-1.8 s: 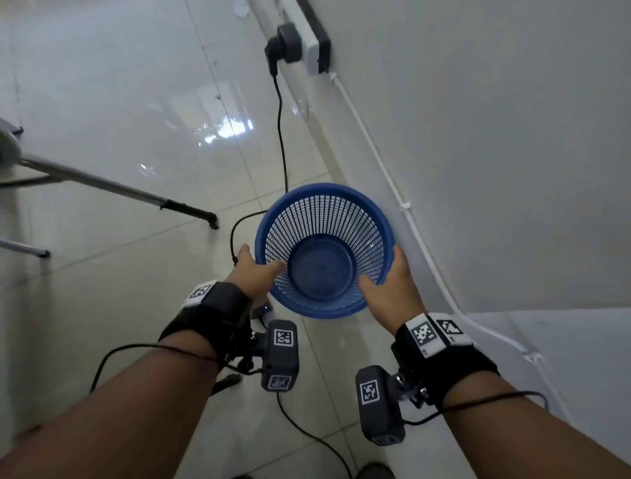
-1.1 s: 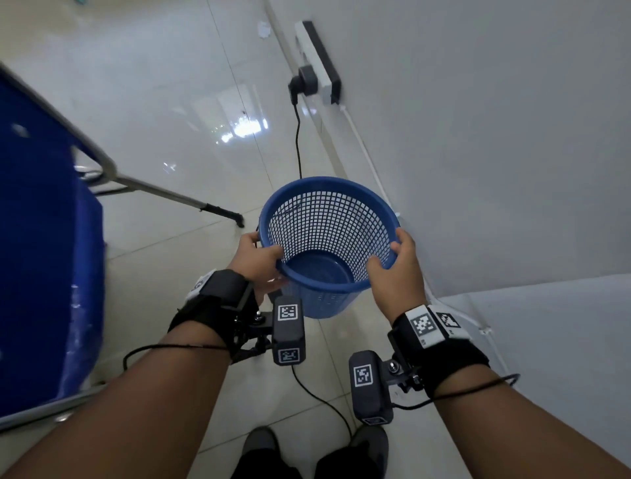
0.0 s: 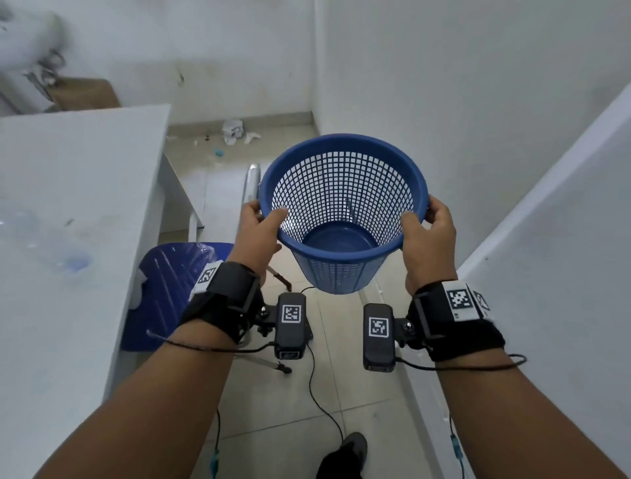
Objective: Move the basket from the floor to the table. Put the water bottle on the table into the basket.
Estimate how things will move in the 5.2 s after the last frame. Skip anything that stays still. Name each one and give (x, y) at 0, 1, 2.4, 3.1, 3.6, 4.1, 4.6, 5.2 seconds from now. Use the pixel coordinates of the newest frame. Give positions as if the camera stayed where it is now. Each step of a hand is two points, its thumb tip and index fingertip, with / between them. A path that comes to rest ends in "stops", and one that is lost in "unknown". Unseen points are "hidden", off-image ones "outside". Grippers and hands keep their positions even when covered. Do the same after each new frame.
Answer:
blue plastic mesh basket: (342, 210) (234, 290) (231, 246) (241, 244) (212, 275) (142, 385) outside outside
clear bottle with lavender cap: (41, 240) (41, 240) (281, 172) (263, 245) outside stops
clear bottle with light blue cap: hidden (199, 201) (199, 201) (199, 201) (199, 201) (274, 267) (316, 314) (98, 378)
left hand: (283, 208)/(276, 205) (172, 295)/(180, 282) (184, 255)/(185, 248) (195, 254)/(197, 246) (153, 293)/(157, 281) (54, 410)/(57, 396) outside outside
right hand: (409, 211)/(420, 195) (288, 279)/(297, 265) (288, 165)/(293, 154) (261, 213)/(259, 197) (252, 214)/(255, 208) (234, 266)/(234, 243) (297, 359)/(297, 336) outside

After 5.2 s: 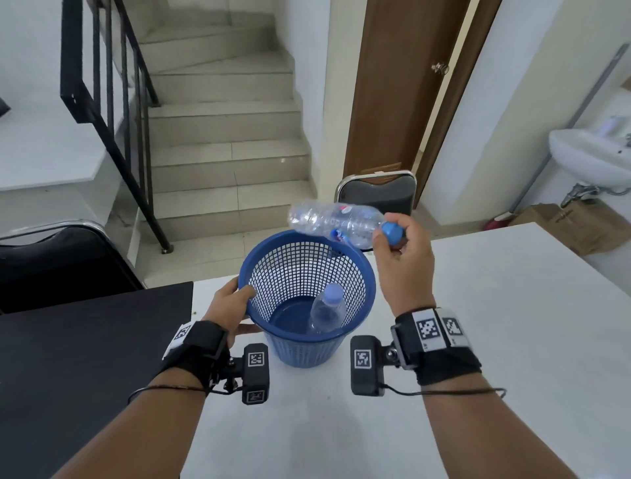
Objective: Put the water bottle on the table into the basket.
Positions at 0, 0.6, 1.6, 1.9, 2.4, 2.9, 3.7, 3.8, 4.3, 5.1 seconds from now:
blue plastic mesh basket: (307, 295) (217, 272) (294, 202) (312, 208) (306, 215) (262, 212) (262, 216) (266, 217) (309, 230) (505, 434)
clear bottle with light blue cap: (343, 223) (245, 289) (300, 250) stops
bottle with dark blue cap and red-yellow label: hidden hidden (52, 252) (52, 252) (198, 225) (179, 216) (184, 174) (185, 175) (242, 204) outside
bottle with dark blue cap and green label: hidden hidden (58, 138) (58, 138) (58, 138) (58, 138) (58, 138) (58, 138) (58, 138) (373, 303)
left hand: (254, 292)/(260, 282) (162, 274)/(170, 263) (242, 211)/(252, 206) (243, 215)/(246, 209) (207, 203)/(216, 191) (184, 214)/(183, 206) (190, 170)/(194, 148) (211, 180)/(218, 159) (275, 212)/(282, 194) (394, 287)/(401, 273)
right hand: (378, 234)/(386, 219) (201, 282)/(210, 264) (307, 245)/(315, 228) (319, 248)/(328, 235) (306, 249)/(317, 237) (264, 241)/(274, 230) (259, 245)/(274, 237) (265, 245)/(280, 238) (302, 259)/(320, 253) (461, 470)/(492, 472)

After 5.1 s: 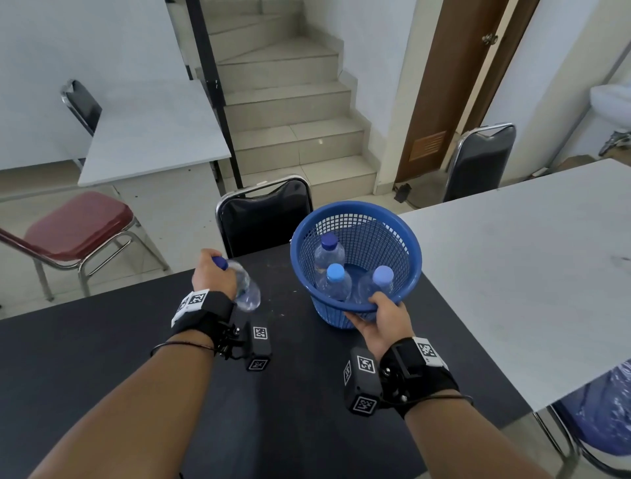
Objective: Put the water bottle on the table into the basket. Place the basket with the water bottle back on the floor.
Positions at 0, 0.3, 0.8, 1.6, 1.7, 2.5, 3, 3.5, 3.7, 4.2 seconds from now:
blue plastic mesh basket: (355, 261) (433, 261) (468, 284) (434, 312) (430, 315) (426, 315) (463, 288) (611, 277) outside outside
bottle with dark blue cap and green label: (240, 284) (378, 191) (470, 232) (436, 306) stops
left hand: (225, 270)/(217, 257) (335, 211)/(319, 213) (431, 224)/(428, 212) (428, 299)/(418, 282) (420, 305)/(408, 290) (410, 320)/(405, 314) (440, 295)/(435, 285) (555, 283)/(548, 271) outside outside
right hand: (364, 299)/(369, 282) (442, 296)/(447, 285) (478, 311)/(480, 305) (437, 329)/(440, 327) (434, 331)/(437, 331) (426, 331)/(429, 333) (459, 311)/(462, 309) (599, 321)/(606, 321) outside outside

